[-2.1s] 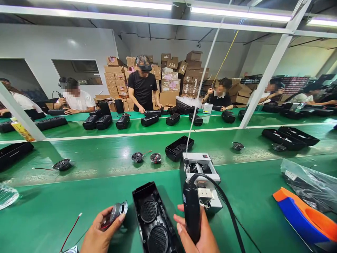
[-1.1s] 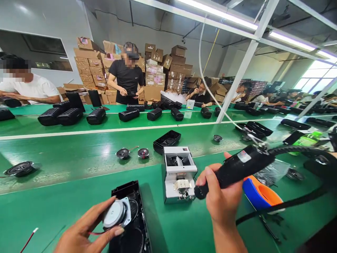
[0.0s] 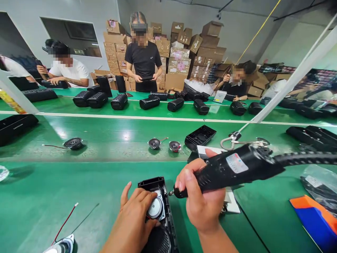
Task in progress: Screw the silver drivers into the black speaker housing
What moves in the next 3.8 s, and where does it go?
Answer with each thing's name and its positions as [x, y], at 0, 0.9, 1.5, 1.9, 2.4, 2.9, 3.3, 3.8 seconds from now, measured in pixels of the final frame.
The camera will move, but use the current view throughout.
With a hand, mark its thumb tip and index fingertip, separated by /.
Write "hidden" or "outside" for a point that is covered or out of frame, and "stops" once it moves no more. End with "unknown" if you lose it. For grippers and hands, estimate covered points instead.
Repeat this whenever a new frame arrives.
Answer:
silver speaker driver: [155, 207] [156, 208] [156, 208] [152, 203] [169, 214] [171, 216] stops
black electric screwdriver: [224, 171] [187, 162] [174, 168] [171, 166] [332, 227] outside [253, 234] [250, 252]
left hand: [149, 220]/[160, 200] [147, 220]/[160, 197] [146, 218]/[159, 201] [149, 212]/[158, 199] [164, 226]/[173, 203] [166, 229]/[175, 204] stops
right hand: [187, 168]/[204, 152] [164, 169]/[175, 155] [154, 178]/[161, 168] [154, 180]/[164, 173] [252, 194]/[286, 185] [250, 242]/[283, 215] [201, 215]/[217, 197] [201, 232]/[217, 217]

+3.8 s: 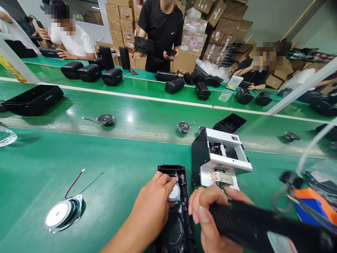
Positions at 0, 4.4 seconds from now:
silver speaker driver: [63, 214] [170, 230]
black electric screwdriver: [261, 231] [282, 220]
left hand: [166, 199]/[177, 180] [155, 244]/[179, 223]
right hand: [205, 207]/[227, 195] [206, 206]/[224, 184]

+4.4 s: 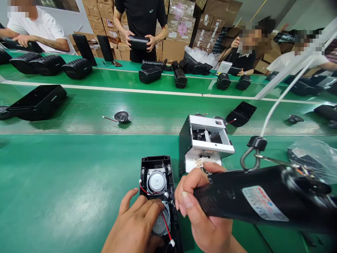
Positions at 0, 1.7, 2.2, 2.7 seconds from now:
black electric screwdriver: [253, 198] hidden [192, 192] outside
left hand: [141, 236]/[165, 212] [147, 231]/[164, 222] [147, 232]/[166, 213] unknown

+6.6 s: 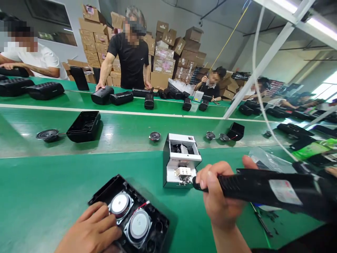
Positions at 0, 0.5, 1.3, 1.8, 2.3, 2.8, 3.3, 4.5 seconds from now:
black speaker housing: [129, 218] [122, 230] [124, 231] [123, 231] [120, 234] [131, 225] [142, 231] [145, 240]
silver speaker driver: [121, 204] [118, 212] [113, 224] [113, 224] [115, 233] [117, 244] outside outside
silver speaker driver: [139, 226] [143, 220] [145, 221] [145, 221] [143, 223] [140, 220] [144, 219] [148, 217]
black electric screwdriver: [263, 188] [220, 165] [209, 226] [223, 210] [236, 196] [249, 181] [229, 172] hidden
left hand: [119, 235]/[116, 244] [142, 248]/[144, 222] [145, 252]/[147, 216] [145, 251]/[146, 217] [139, 235]/[144, 210] [116, 205]/[127, 203] [109, 245]/[138, 204] [124, 244]/[142, 204]
right hand: [212, 172]/[248, 158] [189, 169]/[202, 155] [167, 219]/[182, 196] unknown

